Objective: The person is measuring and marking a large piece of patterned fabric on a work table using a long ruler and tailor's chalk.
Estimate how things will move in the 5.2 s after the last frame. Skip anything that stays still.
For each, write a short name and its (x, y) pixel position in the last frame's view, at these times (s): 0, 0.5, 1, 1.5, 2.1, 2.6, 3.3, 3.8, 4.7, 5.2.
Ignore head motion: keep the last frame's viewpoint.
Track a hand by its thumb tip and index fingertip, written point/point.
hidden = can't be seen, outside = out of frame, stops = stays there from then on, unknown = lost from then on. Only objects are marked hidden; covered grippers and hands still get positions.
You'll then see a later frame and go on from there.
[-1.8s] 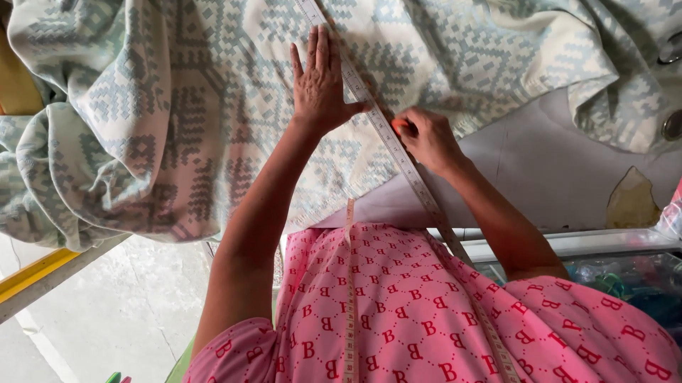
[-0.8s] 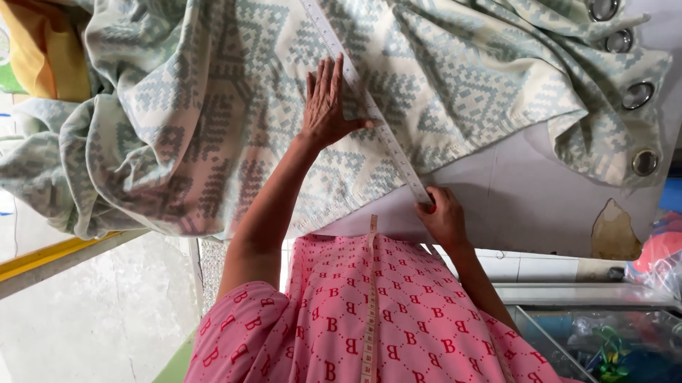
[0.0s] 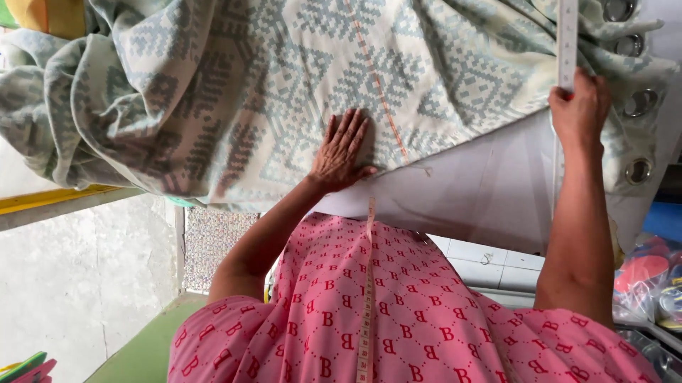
green and white patterned curtain fabric: (304, 85) (315, 91) (316, 106) (338, 106) (319, 107) (316, 90) (306, 83) (325, 80) (327, 80) (317, 73)
long metal ruler: (566, 64) (557, 72) (552, 48) (540, 53) (539, 51) (535, 98) stops
left hand: (377, 173)/(365, 119) (393, 182)/(403, 156) (413, 221)/(436, 199) (370, 152)/(367, 129) (331, 164)/(293, 135) (256, 27)/(249, 3) outside outside outside outside
right hand: (559, 89)/(570, 70) (553, 90)/(560, 82) (554, 81)/(565, 57) (538, 99)/(540, 62) (535, 99)/(533, 59) (473, 65)/(465, 28) (362, 87)/(353, 60) (265, 135)/(251, 123) (483, 173)/(496, 151) (440, 34)/(425, 16)

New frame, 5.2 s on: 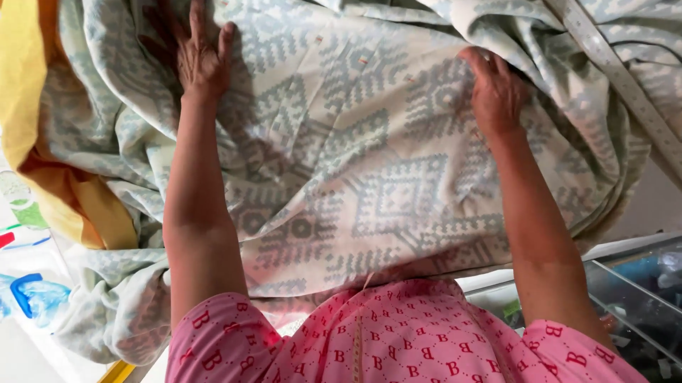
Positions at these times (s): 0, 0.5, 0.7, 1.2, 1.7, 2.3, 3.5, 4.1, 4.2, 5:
green and white patterned curtain fabric: (346, 144) (360, 144) (349, 151) (352, 157) (370, 152) (410, 170) stops
long metal ruler: (629, 90) (629, 90) (629, 90) (629, 90) (629, 90) (616, 80) (495, 199) (456, 182) stops
left hand: (229, 29)/outside (260, 34)/outside (253, 32)/outside (265, 55)/(228, 12) (391, 160)/(361, 113) (405, 176)/(353, 139) (451, 163)/(420, 143) (407, 149)/(385, 131) (405, 146)/(375, 128) (386, 136)/(357, 118)
right hand: (485, 69)/(461, 58) (364, 222)/(347, 216) (375, 255)/(350, 260) (426, 206)/(409, 200) (543, 184)/(534, 168) outside (611, 291)/(617, 278) (572, 276)/(578, 261) (573, 276)/(577, 259) (578, 272)/(583, 260)

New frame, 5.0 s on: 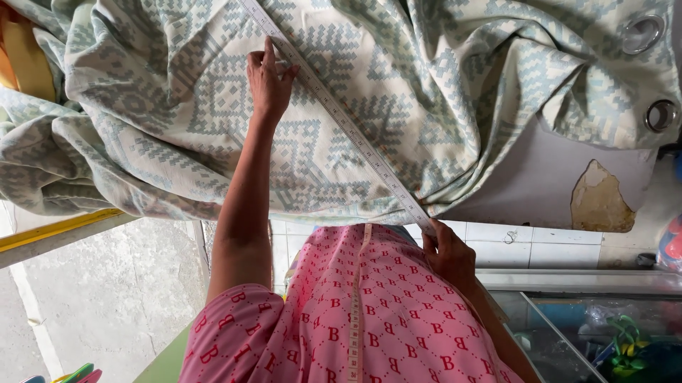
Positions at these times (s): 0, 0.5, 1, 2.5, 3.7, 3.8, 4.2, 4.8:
long metal ruler: (330, 106) (331, 103) (331, 104) (328, 100) (328, 99) (328, 102) (333, 113) (294, 75)
orange tailor's chalk: hidden hidden hidden hidden hidden hidden (374, 118) (309, 64)
right hand: (426, 233)/(431, 221) (428, 232)/(433, 220) (426, 232)/(432, 220) (426, 232)/(433, 221) (429, 236)/(437, 217) (442, 229)/(452, 213) (373, 119)/(375, 104) (314, 65)/(308, 53)

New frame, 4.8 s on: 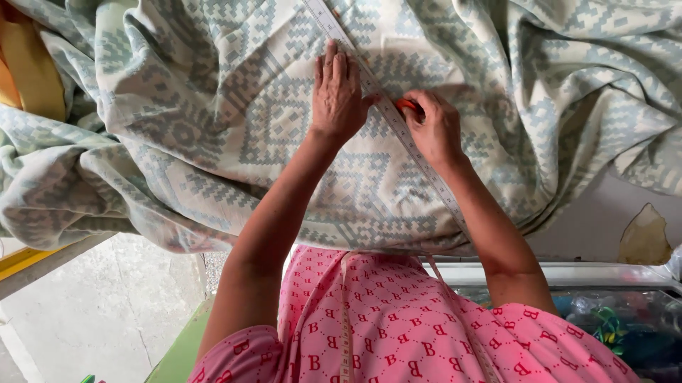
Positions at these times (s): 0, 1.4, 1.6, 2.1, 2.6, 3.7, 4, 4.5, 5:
long metal ruler: (396, 122) (326, 24) (323, 15) (333, 31) (336, 30) (332, 25) (343, 38) (381, 91) (412, 104)
orange tailor's chalk: (406, 106) (390, 103) (394, 103) (383, 51) (355, 30) outside (356, 28) (432, 137) (456, 158)
left hand: (381, 99)/(349, 54) (360, 82)/(340, 50) (339, 43)/(318, 6) (324, 22)/outside (323, 20)/outside (323, 10)/outside (325, 14)/outside (325, 20)/outside (358, 127)/(321, 82)
right hand: (409, 107)/(408, 95) (391, 105)/(395, 98) (395, 105)/(398, 102) (386, 54)/(385, 45) (363, 28)/(351, 18) outside (361, 30)/(353, 32) (416, 142)/(431, 131) (435, 159)/(445, 139)

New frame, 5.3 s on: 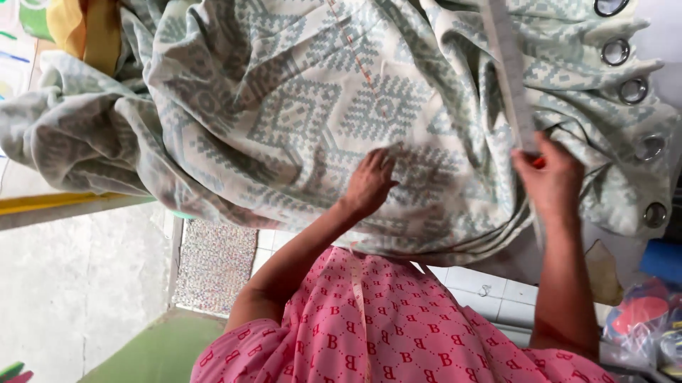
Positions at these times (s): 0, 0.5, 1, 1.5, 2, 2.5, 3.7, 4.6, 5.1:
green and white patterned curtain fabric: (336, 122) (336, 122) (344, 131) (358, 135) (362, 135) (361, 126) (354, 119) (355, 115) (353, 131)
long metal ruler: (519, 112) (566, 89) (531, 75) (554, 77) (561, 90) (577, 133) stops
left hand: (398, 183)/(396, 155) (406, 197)/(414, 186) (464, 269)/(465, 274) (343, 171)/(302, 137) (363, 192)/(344, 156) (401, 208)/(412, 193) (281, 6)/outside outside unknown
right hand: (515, 152)/(531, 138) (565, 119)/(579, 121) (535, 101)/(549, 78) (561, 124)/(575, 100) (566, 122)/(577, 106) (453, 124)/(447, 95) (443, 106)/(441, 66) (311, 139)/(295, 120) (306, 138)/(294, 119)

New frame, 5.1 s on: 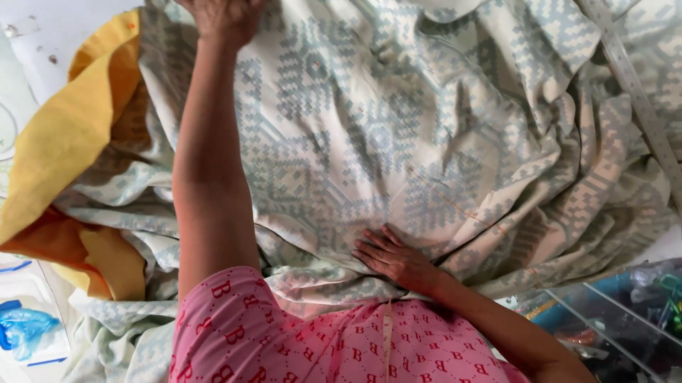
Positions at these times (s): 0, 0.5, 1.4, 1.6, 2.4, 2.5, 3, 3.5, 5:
green and white patterned curtain fabric: (373, 170) (368, 181) (361, 159) (359, 155) (368, 146) stops
long metal ruler: (637, 96) (637, 96) (637, 96) (637, 96) (637, 96) (634, 98) (606, 72) (596, 75) (392, 163)
right hand: (375, 262)/(356, 252) (377, 263)/(360, 253) (474, 212)/(452, 192) (457, 133)/(432, 113) (641, 169)/(640, 157) (672, 184)/(675, 165) (674, 201)/outside outside (532, 294)/(529, 271)

